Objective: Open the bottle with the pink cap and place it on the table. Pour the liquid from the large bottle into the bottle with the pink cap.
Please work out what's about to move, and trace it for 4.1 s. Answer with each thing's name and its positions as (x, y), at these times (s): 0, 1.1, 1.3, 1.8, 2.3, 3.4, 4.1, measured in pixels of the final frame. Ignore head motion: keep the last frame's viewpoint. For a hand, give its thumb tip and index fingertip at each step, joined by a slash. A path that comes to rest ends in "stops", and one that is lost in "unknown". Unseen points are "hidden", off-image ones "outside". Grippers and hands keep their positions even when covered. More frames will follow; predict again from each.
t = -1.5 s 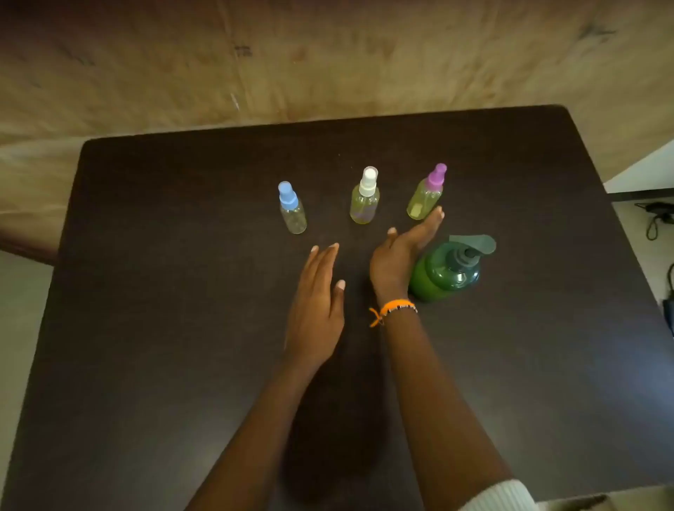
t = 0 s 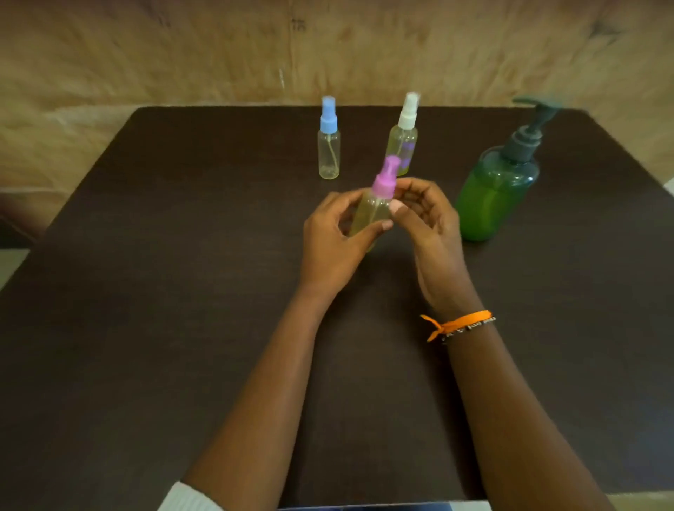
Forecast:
small clear plastic bottle: (370, 218) (387, 234) (393, 235) (392, 228) (385, 223) (425, 237) (432, 235)
pink spray cap with tube: (386, 178) (408, 182) (405, 177) (413, 174) (487, 168) (540, 299) (554, 305)
left hand: (391, 220)/(376, 189) (411, 235)/(398, 209) (408, 233)/(407, 202) (407, 233)/(398, 192) (399, 226)/(386, 193) (448, 243)/(429, 213) (456, 245)/(442, 213)
right hand: (385, 206)/(391, 186) (391, 192)/(414, 178) (409, 186)/(414, 168) (408, 186)/(415, 164) (473, 168)/(492, 155) (539, 291)/(558, 292) (600, 305)/(591, 282)

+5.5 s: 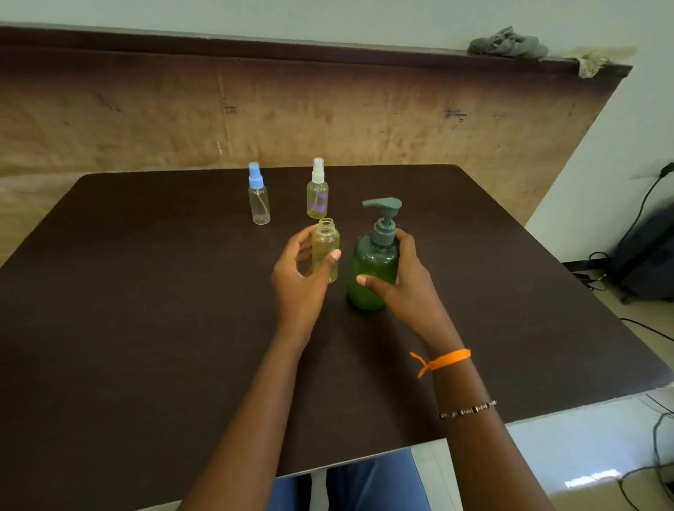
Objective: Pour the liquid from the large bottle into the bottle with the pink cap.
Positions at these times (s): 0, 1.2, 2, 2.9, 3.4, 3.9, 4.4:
small clear plastic bottle: (325, 251) (326, 239) (333, 242) (337, 235) stops
large green pump bottle: (375, 268) (372, 281) (373, 284) stops
left hand: (338, 251)/(321, 225) (344, 251)/(331, 215) (354, 252)/(341, 218) (357, 246)/(345, 212) stops
right hand: (357, 278)/(382, 228) (374, 205)/(353, 226) (376, 213)/(358, 229) (369, 203)/(358, 222) (369, 202)/(360, 222) (371, 199)/(364, 223) (372, 192)/(363, 222)

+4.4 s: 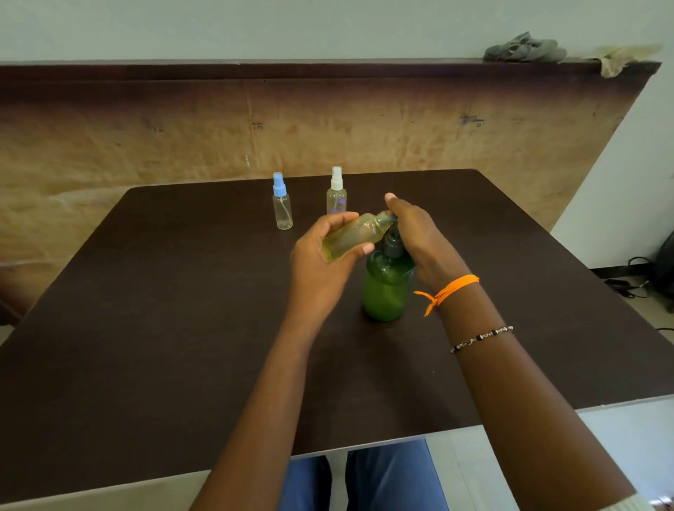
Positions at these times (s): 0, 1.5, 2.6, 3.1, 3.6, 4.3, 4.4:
right hand: (385, 195)/(376, 223) (380, 191)/(365, 229) (383, 193)/(368, 228) (383, 198)/(368, 224) (383, 199)/(369, 226) (384, 211)/(377, 228) (383, 218)/(372, 231)

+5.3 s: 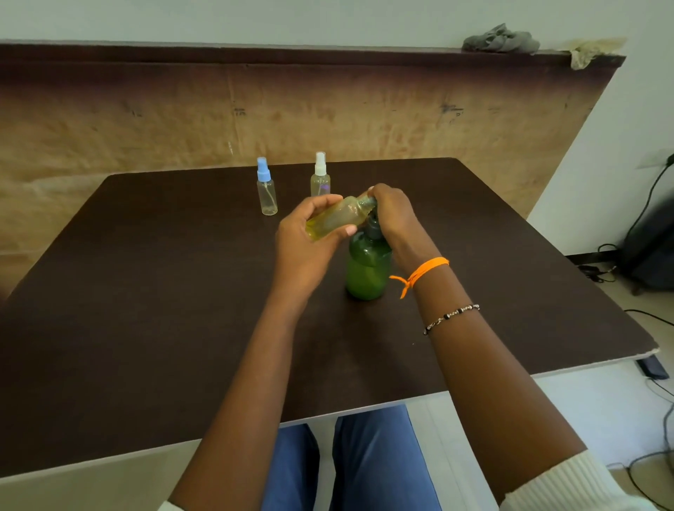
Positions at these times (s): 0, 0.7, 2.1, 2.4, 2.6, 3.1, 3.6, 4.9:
left hand: (353, 227)/(342, 197) (354, 227)/(344, 199) (354, 224)/(344, 193) (352, 226)/(342, 195) (355, 224)/(344, 191) (351, 231)/(343, 194) (346, 230)/(336, 195) (342, 236)/(339, 195)
right hand: (370, 195)/(360, 205) (371, 199)/(363, 207) (370, 192)/(362, 203) (369, 196)/(361, 205) (370, 190)/(362, 204) (371, 184)/(361, 203) (373, 155)/(359, 191) (367, 181)/(352, 201)

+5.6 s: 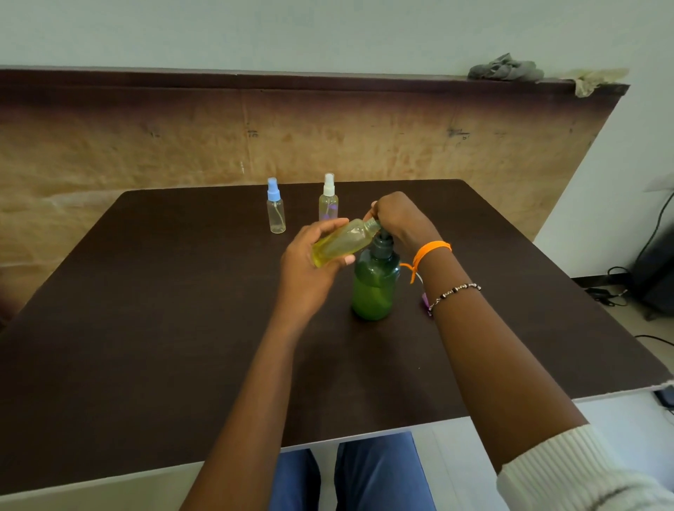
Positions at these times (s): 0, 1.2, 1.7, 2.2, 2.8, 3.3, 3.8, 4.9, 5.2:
left hand: (355, 260)/(350, 218) (345, 263)/(338, 220) (346, 264)/(335, 219) (347, 266)/(335, 223) (344, 264)/(330, 218) (346, 266)/(331, 222) (346, 267)/(333, 224) (345, 268)/(333, 228) (347, 270)/(336, 231)
right hand: (374, 211)/(361, 219) (377, 214)/(365, 226) (378, 206)/(373, 205) (382, 202)/(377, 209) (372, 200)/(367, 207) (376, 201)/(374, 207) (376, 205)/(374, 214) (382, 192)/(384, 206) (370, 206)/(371, 214)

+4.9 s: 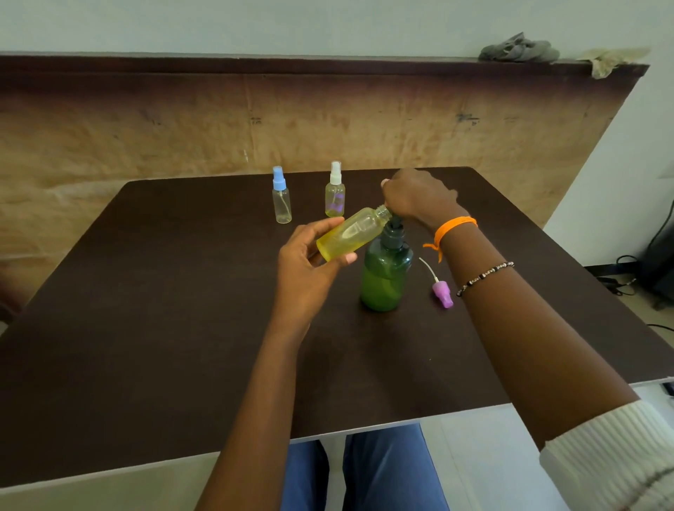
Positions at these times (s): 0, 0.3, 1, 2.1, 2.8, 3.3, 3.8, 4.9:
right hand: (391, 180)/(393, 195) (379, 194)/(379, 203) (382, 204)/(377, 219) (384, 197)/(380, 215) (392, 188)/(392, 200) (386, 191)/(386, 206) (386, 195)/(383, 211) (387, 204)/(384, 211)

